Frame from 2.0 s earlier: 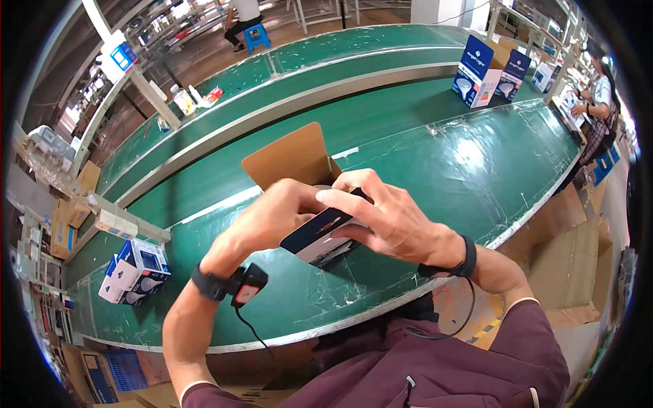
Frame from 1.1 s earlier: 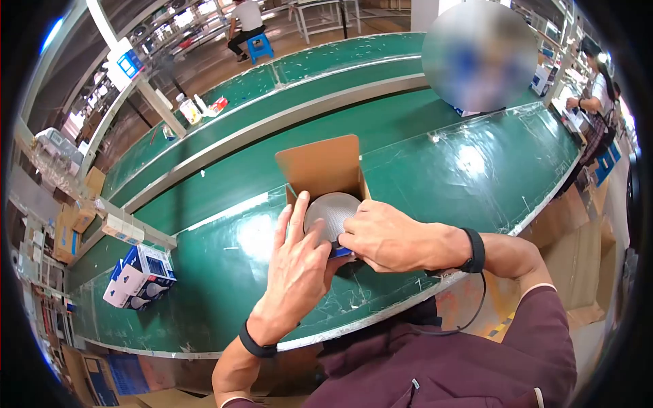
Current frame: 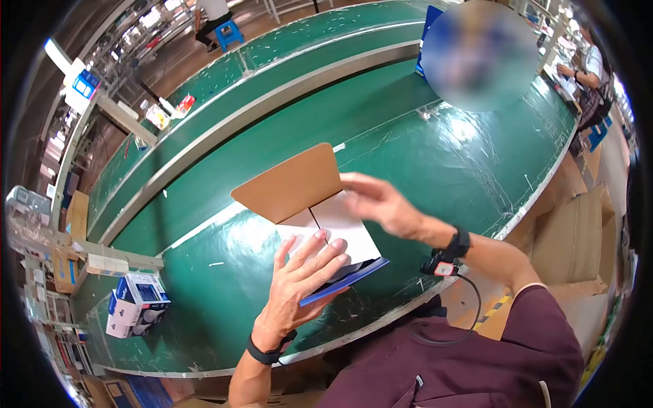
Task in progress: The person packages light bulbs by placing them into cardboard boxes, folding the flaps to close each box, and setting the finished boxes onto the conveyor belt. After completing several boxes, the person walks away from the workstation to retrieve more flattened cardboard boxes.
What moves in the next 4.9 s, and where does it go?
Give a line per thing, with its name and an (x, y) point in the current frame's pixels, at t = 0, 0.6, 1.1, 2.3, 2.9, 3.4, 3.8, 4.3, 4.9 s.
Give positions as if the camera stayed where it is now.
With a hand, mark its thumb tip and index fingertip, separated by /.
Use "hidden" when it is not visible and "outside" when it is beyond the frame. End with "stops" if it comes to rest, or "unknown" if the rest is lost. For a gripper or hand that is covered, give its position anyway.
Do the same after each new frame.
blue and white light bulb box: (326, 243) (335, 244) (312, 244) (330, 239) (333, 246) (320, 245) (209, 305) (149, 308) (128, 314)
left hand: (341, 289)/(343, 253) (334, 289)/(298, 260) (331, 289)/(302, 257) (338, 287)/(336, 262) (332, 286)/(335, 259) (322, 252)/(293, 219) (271, 261)/(222, 245) (169, 293)/(140, 280) (139, 308)/(115, 308)
right hand: (346, 205)/(325, 184) (349, 270)/(332, 258) (393, 271)/(351, 265) (409, 296)/(361, 256) (378, 285)/(357, 274) (357, 240)/(360, 187) (271, 229)/(249, 224) (224, 285)/(224, 275) (281, 158)/(274, 137)

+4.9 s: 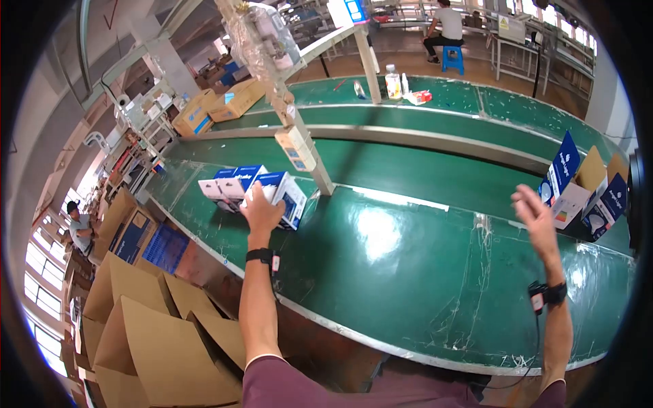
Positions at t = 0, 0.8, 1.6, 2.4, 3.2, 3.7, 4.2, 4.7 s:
blue and white light bulb box: (564, 194) (567, 191) (570, 262) (567, 294) (565, 292) (559, 293) (544, 286) (542, 292)
left hand: (281, 202)/(256, 183) (303, 202)/(271, 187) (528, 263)/(537, 226) (560, 277)/(554, 282) (542, 278)/(540, 273) (517, 308)/(540, 266) (514, 312)/(516, 298) (503, 333)/(526, 312)
right hand: (519, 205)/(518, 188) (563, 188)/(563, 186) (583, 232)/(589, 209) (554, 291)/(572, 273) (551, 296)/(576, 269) (548, 274)/(550, 259) (532, 317)/(535, 302) (537, 284)/(543, 260)

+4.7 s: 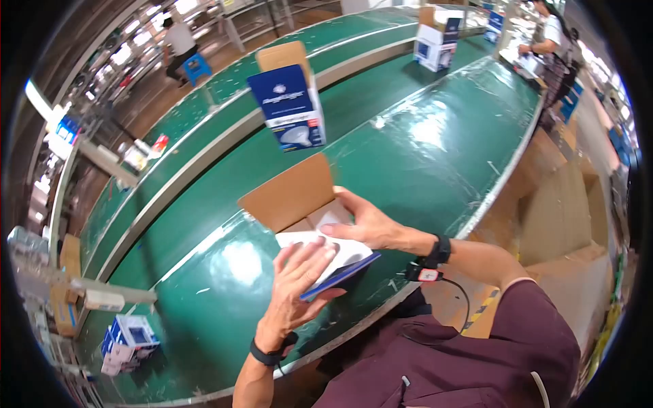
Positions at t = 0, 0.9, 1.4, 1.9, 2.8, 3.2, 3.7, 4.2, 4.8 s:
blue and white light bulb box: (321, 245) (321, 248) (319, 244) (307, 254) (157, 380) (145, 376) (131, 379) stops
blue and white light bulb box: (290, 108) (290, 108) (290, 108) (290, 108) (290, 108) (290, 108) (258, 209) (300, 245) (318, 235)
left hand: (339, 295)/(337, 265) (325, 287)/(300, 262) (313, 270)/(295, 247) (309, 263)/(280, 234) (145, 376)/(122, 377) (127, 371)/(107, 365) (135, 363)/(114, 361) (280, 242)/(267, 236) (319, 216)/(325, 218)
right hand: (322, 232)/(314, 200) (346, 268)/(331, 270) (340, 262)/(328, 235) (314, 242)/(311, 218) (266, 174)/(261, 174) (203, 162)/(192, 123) (271, 145)/(265, 150) (269, 140)/(247, 100) (333, 223)/(315, 186)

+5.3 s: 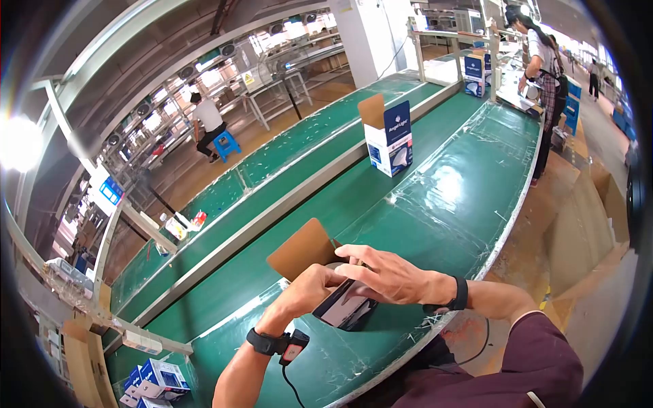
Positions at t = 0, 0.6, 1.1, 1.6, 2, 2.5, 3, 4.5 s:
blue and white light bulb box: (343, 299) (337, 297) (347, 290) (342, 289) (343, 286) (364, 297) (356, 306) (337, 303)
left hand: (351, 292)/(353, 288) (223, 293)/(198, 273) (342, 323)/(301, 288) (339, 324)/(327, 312) (333, 323)/(326, 323) (341, 336)/(334, 322) (352, 339)/(345, 311) (315, 315)/(296, 293)
right hand: (355, 292)/(339, 271) (325, 292)/(308, 268) (324, 294)/(310, 269) (354, 321)/(341, 308) (348, 312)/(348, 303) (344, 281)/(334, 258) (343, 315)/(321, 305) (334, 303)/(339, 262)

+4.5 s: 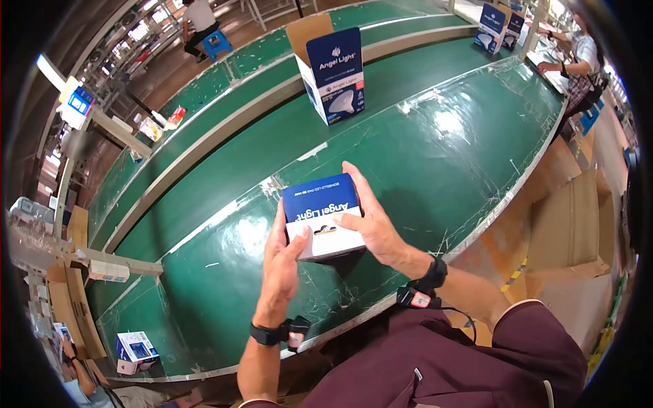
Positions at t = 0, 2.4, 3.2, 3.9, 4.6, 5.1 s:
blue and white light bulb box: (323, 216) hidden hidden hidden (140, 336) (140, 336)
blue and white light bulb box: (333, 80) (324, 195) (333, 195) (364, 217) (326, 207) (323, 203)
left hand: (306, 231)/(283, 201) (263, 189)/(294, 194) (331, 205)/(336, 199) (219, 173)/(231, 166) (346, 239)/(323, 202) (328, 252)/(319, 249)
right hand: (333, 218)/(344, 165) (345, 217)/(341, 197) (361, 234)/(339, 191) (396, 212)/(374, 191) (341, 217)/(334, 199) (361, 229)/(362, 226)

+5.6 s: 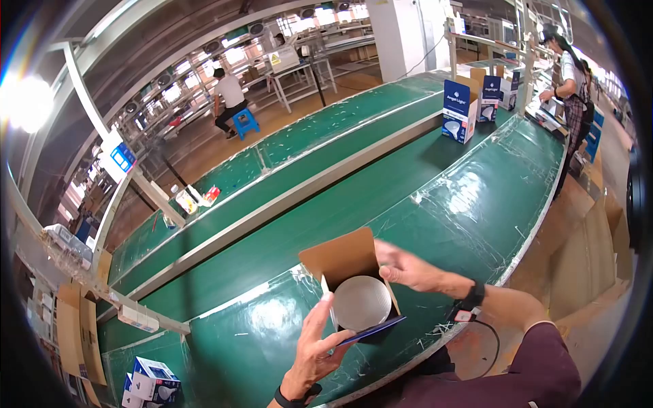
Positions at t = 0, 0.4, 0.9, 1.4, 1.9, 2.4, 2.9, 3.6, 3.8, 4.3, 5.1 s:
blue and white light bulb box: (135, 394) (135, 394) (135, 394) (135, 394) (135, 394) (135, 394) (135, 394) (137, 399) (138, 397) (134, 375) (130, 380)
blue and white light bulb box: (155, 381) (155, 381) (155, 381) (155, 381) (155, 381) (155, 381) (155, 381) (155, 381) (155, 381) (146, 375) (142, 374)
blue and white light bulb box: (361, 304) (354, 297) (349, 296) (345, 294) (348, 297) (351, 282) (343, 313) (179, 384) (162, 376) (145, 372) (158, 365)
left hand: (355, 340)/(353, 327) (365, 336)/(372, 311) (365, 336)/(363, 308) (359, 336)/(345, 305) (345, 333)/(347, 314) (346, 313)/(313, 294) (349, 307)/(326, 288) (127, 405)/outside (120, 402)/(125, 404) (121, 383)/(127, 380) (171, 352)/(177, 336)
right hand: (376, 274)/(367, 242) (383, 260)/(364, 267) (368, 316)/(349, 300) (382, 325)/(360, 321) (393, 336)/(360, 317) (376, 308)/(369, 286) (379, 297)/(378, 261) (197, 358)/(212, 354) (170, 356)/(190, 354) (152, 355)/(173, 353) (323, 238)/(322, 233)

